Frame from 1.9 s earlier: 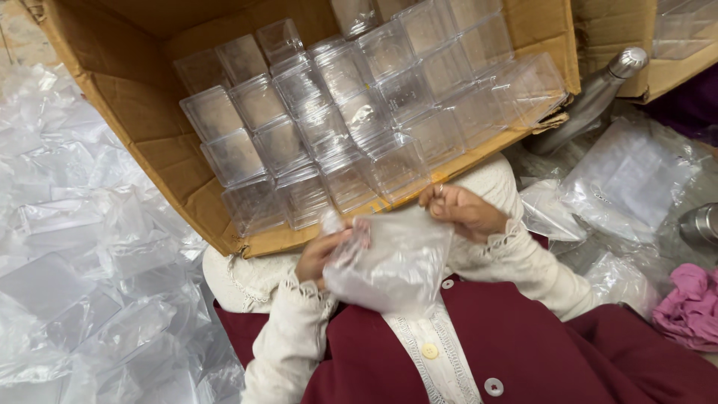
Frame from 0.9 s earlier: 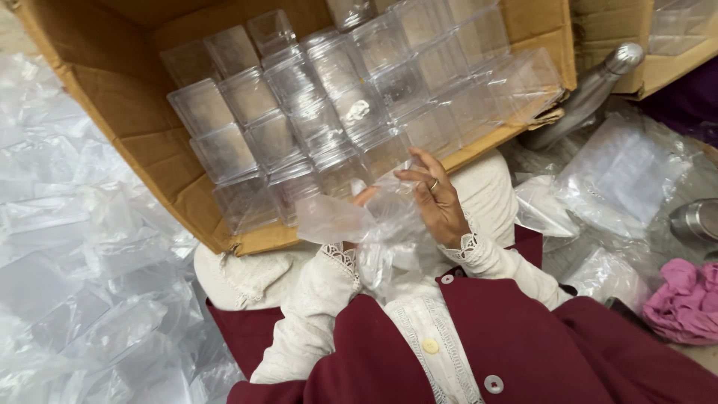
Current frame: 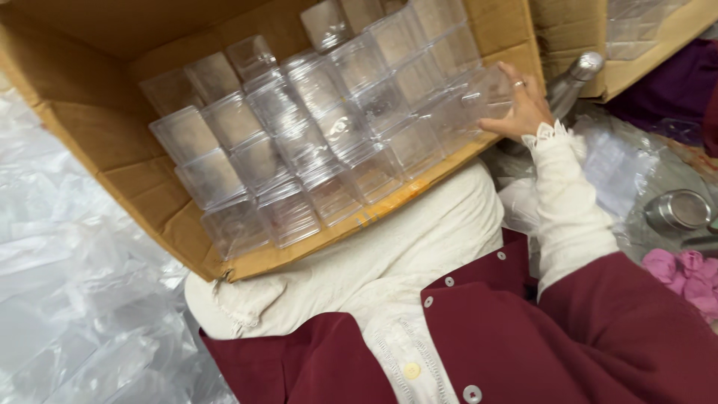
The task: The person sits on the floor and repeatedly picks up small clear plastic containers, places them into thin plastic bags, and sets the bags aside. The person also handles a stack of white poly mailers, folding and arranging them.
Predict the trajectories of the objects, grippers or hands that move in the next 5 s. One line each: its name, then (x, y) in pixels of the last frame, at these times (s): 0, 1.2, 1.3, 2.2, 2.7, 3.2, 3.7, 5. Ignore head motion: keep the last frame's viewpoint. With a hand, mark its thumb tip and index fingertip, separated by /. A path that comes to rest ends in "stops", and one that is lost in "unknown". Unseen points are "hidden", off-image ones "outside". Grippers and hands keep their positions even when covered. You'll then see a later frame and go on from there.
thin clear plastic bag: hidden (317, 245) (334, 245) (362, 260) (376, 214) (370, 229) (298, 256) hidden
small clear plastic container: (413, 144) (413, 144) (413, 144) (413, 144) (375, 180) (371, 206) (302, 246) hidden
left hand: (43, 381)/(59, 341) (261, 220)/(286, 201) (288, 217)/(300, 200) (345, 224)/(351, 242) (341, 176)/(339, 167) (346, 197)/(351, 193) (250, 272)/(268, 285) (266, 221)/(281, 189)
right hand: (480, 127)/(503, 64) (342, 247)/(333, 204) (338, 221)/(329, 203) (373, 214)/(370, 220) (404, 153)/(407, 154) (399, 180)/(392, 178) (335, 220)/(329, 222) (328, 243)/(322, 211)

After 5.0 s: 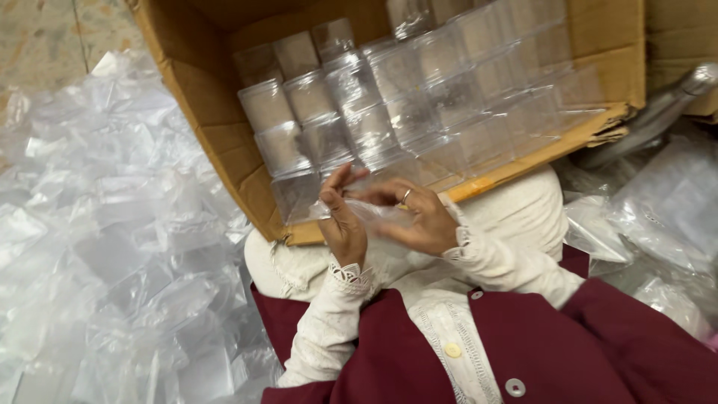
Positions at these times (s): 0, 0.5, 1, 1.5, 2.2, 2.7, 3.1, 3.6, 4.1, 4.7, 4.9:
thin clear plastic bag: (372, 222) (405, 234) (404, 246) (403, 246) (405, 246) (396, 262) (315, 218) (320, 218) (310, 294) (332, 298) (142, 267)
small clear plastic container: (297, 195) (297, 195) (297, 195) (297, 195) (297, 195) (297, 195) (300, 186) (314, 206) (299, 288) (316, 303) (138, 270)
left hand: (332, 194)/(347, 167) (394, 214)/(388, 214) (394, 207)/(393, 218) (394, 213)/(395, 212) (396, 209)/(394, 219) (367, 251)/(378, 251) (276, 180)/(269, 183) (273, 191)/(274, 201) (260, 290)/(263, 279) (246, 275)/(262, 266) (16, 256)/(67, 251)
right hand: (385, 225)/(384, 193) (421, 202)/(418, 198) (414, 210)/(412, 215) (419, 215)/(416, 214) (418, 213)/(416, 214) (415, 212)/(412, 219) (318, 171)/(322, 172) (321, 173)/(331, 176) (306, 242)/(311, 248) (302, 269)/(304, 265) (298, 274)/(295, 263)

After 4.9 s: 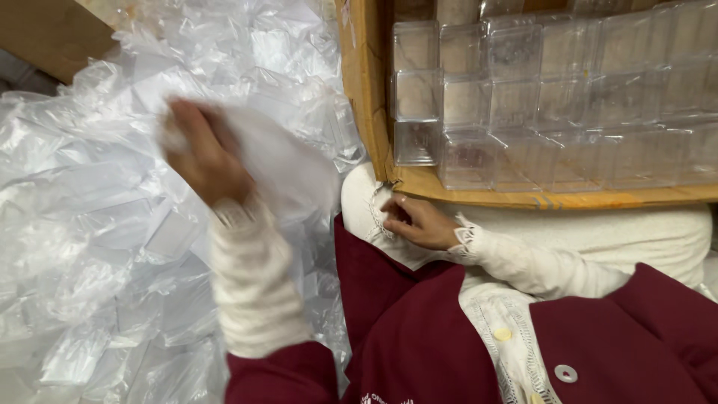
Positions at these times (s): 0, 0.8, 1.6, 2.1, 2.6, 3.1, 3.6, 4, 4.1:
thin clear plastic bag: hidden hidden (423, 206) (442, 207) (461, 217) (472, 218) (470, 227) (458, 223) (459, 225)
left hand: (192, 111)/(223, 124) (217, 38)/(218, 40) (375, 146)/(404, 142) (409, 160)/(429, 164) (461, 196)/(456, 194) (474, 203)/(471, 198) (464, 208)/(460, 226) (448, 210)/(452, 224) (451, 207)/(454, 222)
right hand: (388, 224)/(386, 212) (407, 218)/(407, 212) (435, 221)/(442, 184) (464, 191)/(462, 177) (492, 199)/(485, 198) (504, 199)/(497, 194) (499, 206)/(492, 210) (491, 208)/(481, 194) (485, 215)/(475, 197)

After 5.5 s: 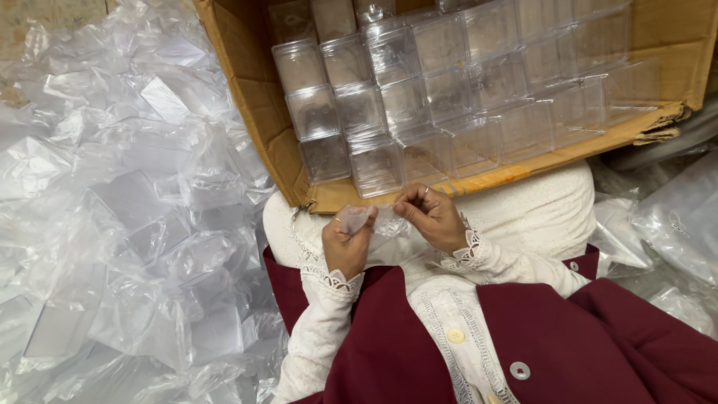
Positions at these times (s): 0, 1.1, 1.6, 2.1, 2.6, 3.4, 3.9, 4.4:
thin clear plastic bag: (384, 228) (377, 191) (354, 194) (309, 264) (267, 234) hidden hidden hidden
thin clear plastic bag: hidden hidden hidden hidden hidden hidden (328, 229) (360, 218)
small clear plastic container: (377, 168) (371, 170) (353, 185) (302, 264) (252, 237) hidden hidden hidden
left hand: (372, 211)/(372, 224) (347, 147)/(342, 148) (317, 165)/(326, 171) (284, 240)/(284, 233) (325, 241)/(317, 230) (104, 85)/(102, 105) (228, 141)/(261, 127) (318, 173)/(333, 151)
right hand: (400, 208)/(399, 207) (400, 153)/(398, 148) (382, 162)/(384, 168) (337, 239)/(333, 226) (276, 209)/(280, 199) (383, 213)/(379, 183) (324, 215)/(301, 149) (377, 210)/(372, 184)

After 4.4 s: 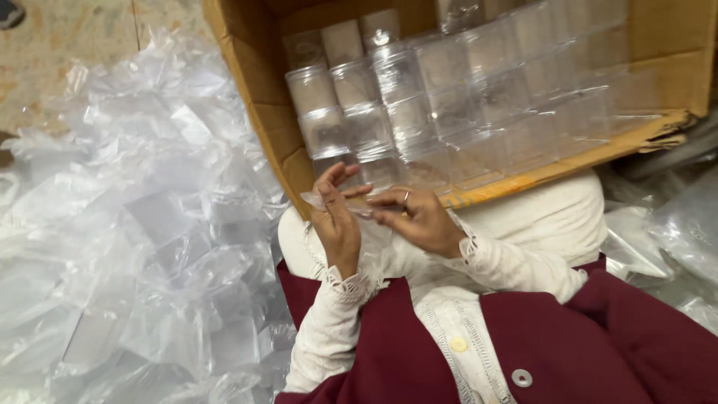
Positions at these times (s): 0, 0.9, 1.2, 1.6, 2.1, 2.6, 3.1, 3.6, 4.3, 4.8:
thin clear plastic bag: (368, 230) (444, 290) (423, 183) (436, 194) (319, 274) (352, 277) hidden hidden hidden hidden
small clear plastic container: (430, 171) (430, 171) (420, 169) (426, 182) (316, 273) (346, 271) hidden hidden hidden hidden
stack of white poly bags: (634, 241) (634, 241) (634, 241) (634, 241) (634, 241) (634, 241) (634, 241) (634, 241) (596, 226) (605, 229)
left hand: (328, 188)/(342, 167) (388, 298)/(386, 304) (395, 145)/(396, 144) (390, 161)/(394, 164) (300, 253)/(311, 255) (332, 261)/(338, 285) (62, 107)/(75, 145) unknown
right hand: (385, 222)/(380, 197) (486, 260)/(474, 256) (438, 151)/(443, 152) (448, 159)/(443, 164) (338, 243)/(342, 252) (324, 246)/(319, 237) (435, 223)/(434, 218) (568, 232)/(575, 233) (595, 232)/(613, 221) (556, 236)/(560, 230)

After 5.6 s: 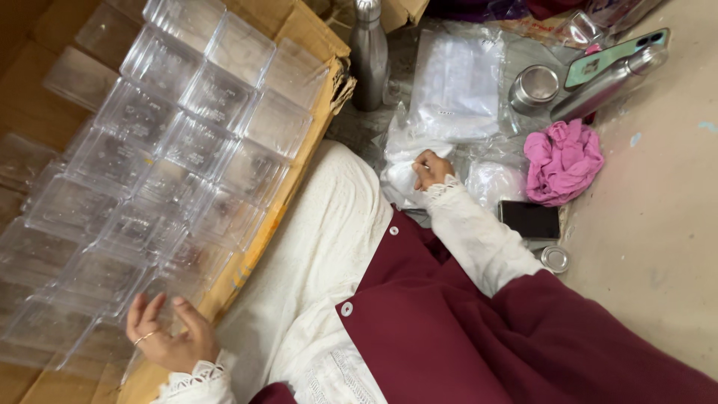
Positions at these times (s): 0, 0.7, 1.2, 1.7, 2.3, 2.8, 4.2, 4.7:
stack of white poly bags: (409, 166) (412, 165) (424, 161) (444, 159) (442, 171) (325, 221) (281, 309) (243, 297)
left hand: (180, 294)/(166, 296) (416, 173)/(406, 184) (409, 184)/(384, 141) (400, 158)/(402, 145) (381, 128)/(393, 119) (249, 283)/(276, 243) (269, 344)/(277, 339) (236, 363)/(236, 365)
right hand: (415, 163)/(415, 165) (426, 165)/(426, 150) (439, 159)/(429, 147) (459, 154)/(448, 142) (458, 151)/(435, 132) (372, 166)/(354, 156) (295, 250)/(302, 254) (262, 310)/(223, 324)

